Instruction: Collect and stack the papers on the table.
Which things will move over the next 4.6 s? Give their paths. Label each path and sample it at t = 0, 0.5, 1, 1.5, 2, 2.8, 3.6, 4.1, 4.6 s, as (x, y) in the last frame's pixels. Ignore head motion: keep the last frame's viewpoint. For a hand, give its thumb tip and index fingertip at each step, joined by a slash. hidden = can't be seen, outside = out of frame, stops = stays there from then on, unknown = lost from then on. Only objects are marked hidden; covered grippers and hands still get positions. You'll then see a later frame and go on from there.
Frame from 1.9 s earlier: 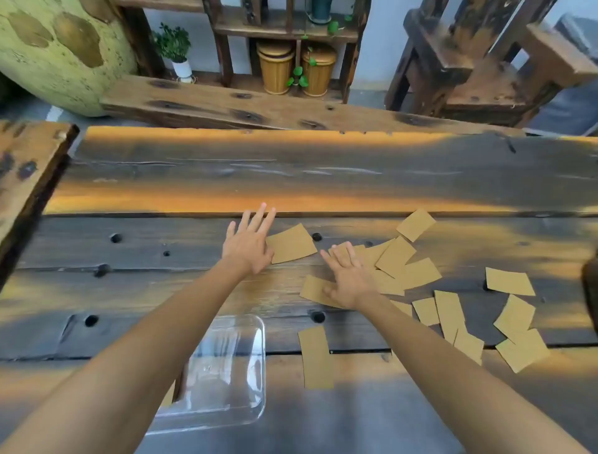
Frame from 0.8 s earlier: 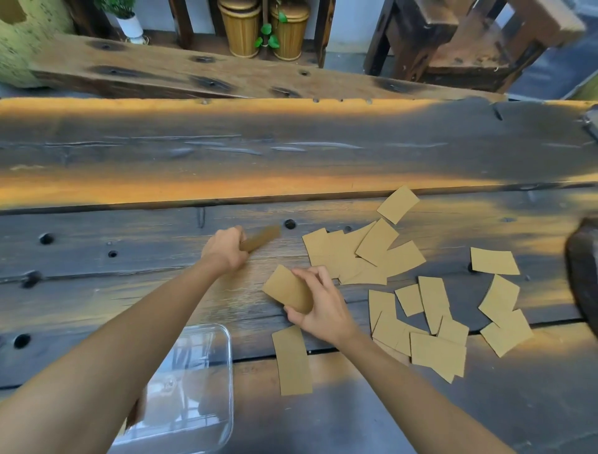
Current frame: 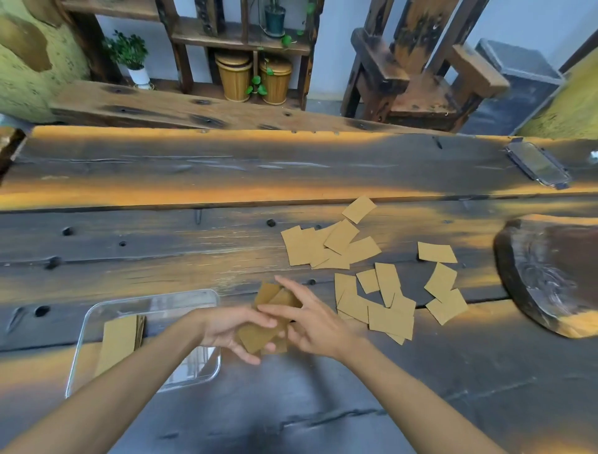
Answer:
brown paper card: (266, 314) (291, 371) (293, 393) (295, 396) (227, 375) (170, 336) (156, 334) (153, 338) (153, 338)
brown paper card: (281, 345) (281, 345) (281, 345) (281, 345) (281, 345) (281, 345) (281, 345) (281, 345) (277, 312)
left hand: (278, 325)/(286, 326) (286, 393)/(288, 402) (282, 393)/(293, 400) (281, 396)/(282, 419) (210, 409)/(213, 397) (127, 356)/(125, 359) (137, 335)/(145, 343) (271, 317)/(256, 302) (296, 319)/(258, 313)
right hand: (289, 324)/(261, 302) (297, 380)/(290, 369) (312, 393)/(308, 397) (314, 394)/(312, 396) (223, 365)/(228, 346) (157, 346)/(155, 353) (183, 319)/(177, 318) (316, 302)/(315, 290) (354, 306)/(363, 284)

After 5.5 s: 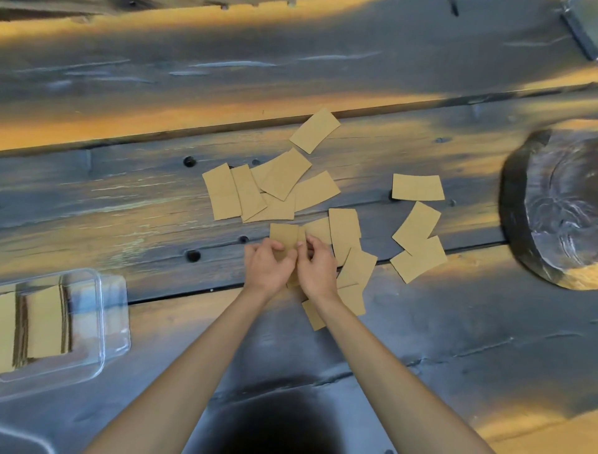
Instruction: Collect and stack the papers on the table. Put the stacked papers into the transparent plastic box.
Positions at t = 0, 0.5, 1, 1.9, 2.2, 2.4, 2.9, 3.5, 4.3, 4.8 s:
brown paper card: (285, 242) (268, 267) (242, 309) (238, 317) (215, 330) (175, 336) (61, 332) (62, 315) (55, 313) (49, 317)
left hand: (292, 252)/(282, 247) (265, 268)/(258, 257) (228, 321)/(219, 306) (206, 319)/(222, 319) (187, 354)/(194, 338) (153, 360)/(160, 341) (12, 358)/(32, 344) outside/(12, 332) (1, 344)/(3, 326) (87, 311)/(95, 278)
right hand: (299, 241)/(304, 236) (275, 267)/(270, 245) (256, 309)/(255, 289) (254, 310)/(240, 319) (223, 316)/(210, 329) (158, 332)/(159, 348) (31, 341)/(31, 333) (43, 315)/(31, 324) (35, 311)/(39, 314) (173, 293)/(174, 286)

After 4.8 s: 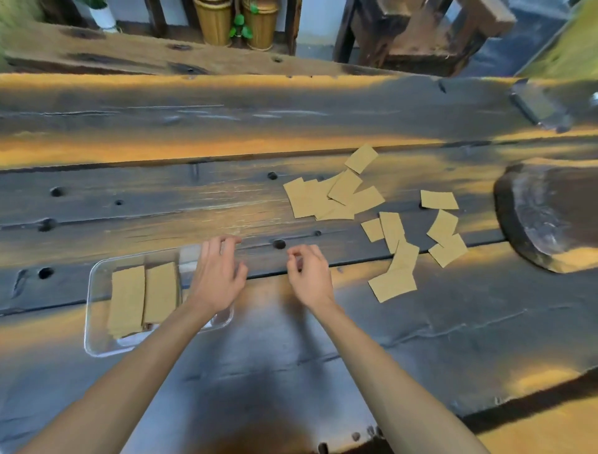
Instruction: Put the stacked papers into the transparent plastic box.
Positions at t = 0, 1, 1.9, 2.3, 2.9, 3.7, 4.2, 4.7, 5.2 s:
brown paper card: (392, 285) (399, 283) (367, 258) (362, 261) (352, 246) (350, 233) (347, 226) (341, 218) (368, 226)
brown paper card: (405, 258) (404, 256) (399, 241) hidden hidden hidden hidden hidden hidden
brown paper card: (392, 230) (392, 230) (392, 230) (392, 230) (397, 229) (374, 226) (371, 228) (368, 228) (377, 231)
left hand: (239, 264)/(236, 245) (400, 287)/(390, 258) (377, 252)/(378, 243) (375, 249)/(372, 245) (363, 230)/(363, 230) (366, 225)/(358, 223) (355, 228)/(357, 228) (352, 225)/(352, 223) (398, 220)/(384, 230)
right hand: (292, 258)/(288, 255) (401, 282)/(410, 234) (420, 254)/(419, 248) (390, 264)/(387, 265) (388, 235)/(410, 226) (389, 224)/(394, 228) (388, 231)/(393, 231) (381, 229)/(384, 231) (387, 223)/(388, 214)

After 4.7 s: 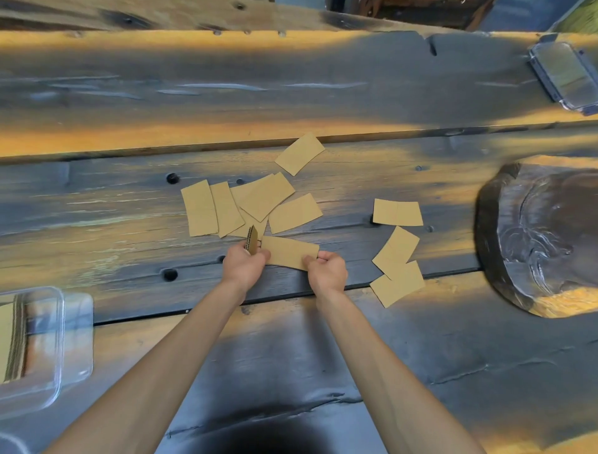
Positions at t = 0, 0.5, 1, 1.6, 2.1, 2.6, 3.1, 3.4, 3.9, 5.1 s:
brown paper card: (252, 241) (263, 266) (269, 288) (244, 331) (243, 345) (247, 357) (239, 346) (243, 343) (213, 345) (17, 331)
brown paper card: (290, 253) (272, 281) hidden hidden hidden hidden hidden hidden hidden hidden
brown paper card: (290, 253) (273, 277) hidden hidden hidden hidden hidden hidden hidden hidden
left hand: (263, 252)/(263, 250) (293, 269)/(288, 272) (280, 280)/(268, 263) (250, 339)/(235, 313) (218, 345)/(228, 334) (206, 361)/(218, 348) (202, 333)/(202, 330) (201, 328)/(199, 321) (189, 366)/(192, 337) outside
right hand: (307, 255)/(315, 255) (290, 264)/(291, 253) (300, 298)/(265, 304) (281, 320)/(261, 337) (276, 330)/(263, 345) (263, 344)/(253, 350) (265, 322)/(251, 324) (269, 318)/(255, 316) (219, 303)/(209, 292) (2, 331)/(3, 331)

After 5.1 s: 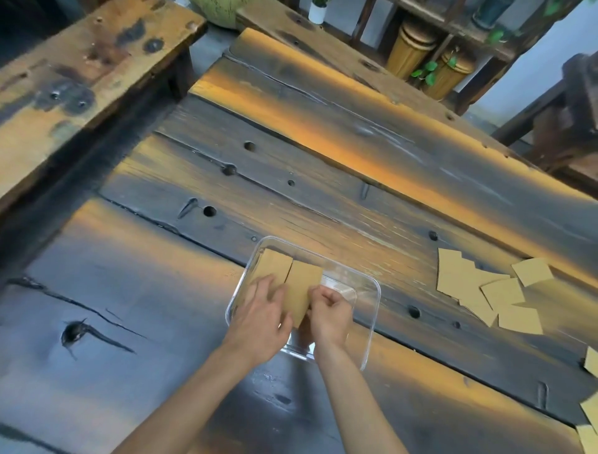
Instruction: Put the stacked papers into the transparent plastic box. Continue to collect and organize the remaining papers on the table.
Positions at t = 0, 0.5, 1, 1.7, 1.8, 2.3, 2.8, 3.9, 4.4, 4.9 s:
brown paper card: (300, 290) (298, 291) (306, 291) (298, 282) (296, 283) (312, 285) (297, 294) stops
brown paper card: (449, 271) (449, 271) (449, 271) (449, 271) (449, 271) (449, 271) (449, 271) (429, 340) (432, 367) (455, 369)
brown paper card: (468, 281) (468, 281) (468, 281) (468, 281) (468, 281) (468, 281) (468, 281) (467, 354) (476, 372) (476, 372)
brown paper card: (503, 294) (503, 294) (503, 294) (503, 294) (503, 294) (503, 294) (503, 294) (495, 348) (493, 347) (521, 359)
brown paper card: (520, 319) (520, 319) (520, 319) (520, 319) (520, 319) (520, 319) (520, 319) (536, 367) stops
left hand: (291, 309)/(286, 282) (287, 319)/(284, 287) (288, 306)/(285, 279) (283, 312)/(284, 285) (285, 316)/(284, 282) (324, 297)/(328, 277) (455, 302)/(462, 269) (478, 396)/(456, 362) (462, 402)/(429, 331) (484, 411)/(456, 338)
right hand: (313, 289)/(312, 289) (313, 286)/(309, 288) (327, 288)/(327, 286) (301, 291)/(313, 279) (299, 293)/(311, 280) (333, 291)/(326, 283) (514, 339)/(515, 322) (498, 379)/(488, 357) (483, 356)/(522, 339) (511, 377)/(553, 346)

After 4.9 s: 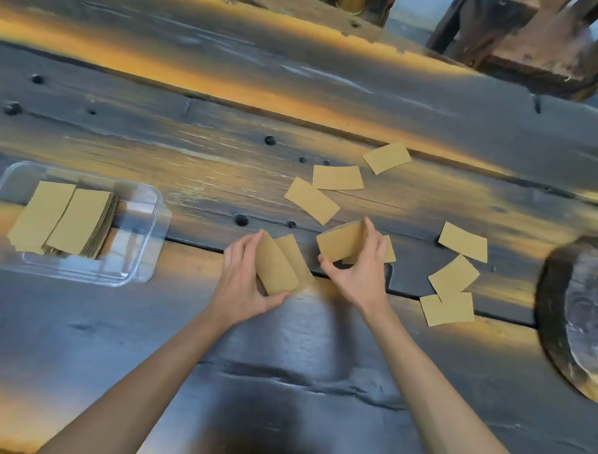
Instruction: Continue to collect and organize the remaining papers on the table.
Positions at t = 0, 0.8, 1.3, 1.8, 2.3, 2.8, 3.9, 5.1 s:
brown paper card: (275, 265) (242, 278) (242, 280) (240, 281) (287, 258) (292, 270) (278, 299) (220, 307)
brown paper card: (295, 260) (295, 260) (295, 260) (279, 258) (286, 257) hidden hidden hidden
brown paper card: (341, 242) (327, 258) (308, 252) (285, 256) (286, 257) hidden hidden hidden
left hand: (288, 295)/(261, 233) (261, 305)/(230, 251) (255, 304)/(223, 257) (254, 307)/(223, 255) (282, 279)/(261, 217) (286, 270)/(287, 251) (254, 271)/(244, 258) (212, 318)/(220, 313)
right hand: (321, 259)/(368, 220) (325, 255)/(326, 265) (312, 265)/(325, 244) (288, 271)/(293, 258) (304, 281)/(290, 250) (286, 292)/(315, 255) (307, 278)/(307, 268) (239, 253)/(233, 238)

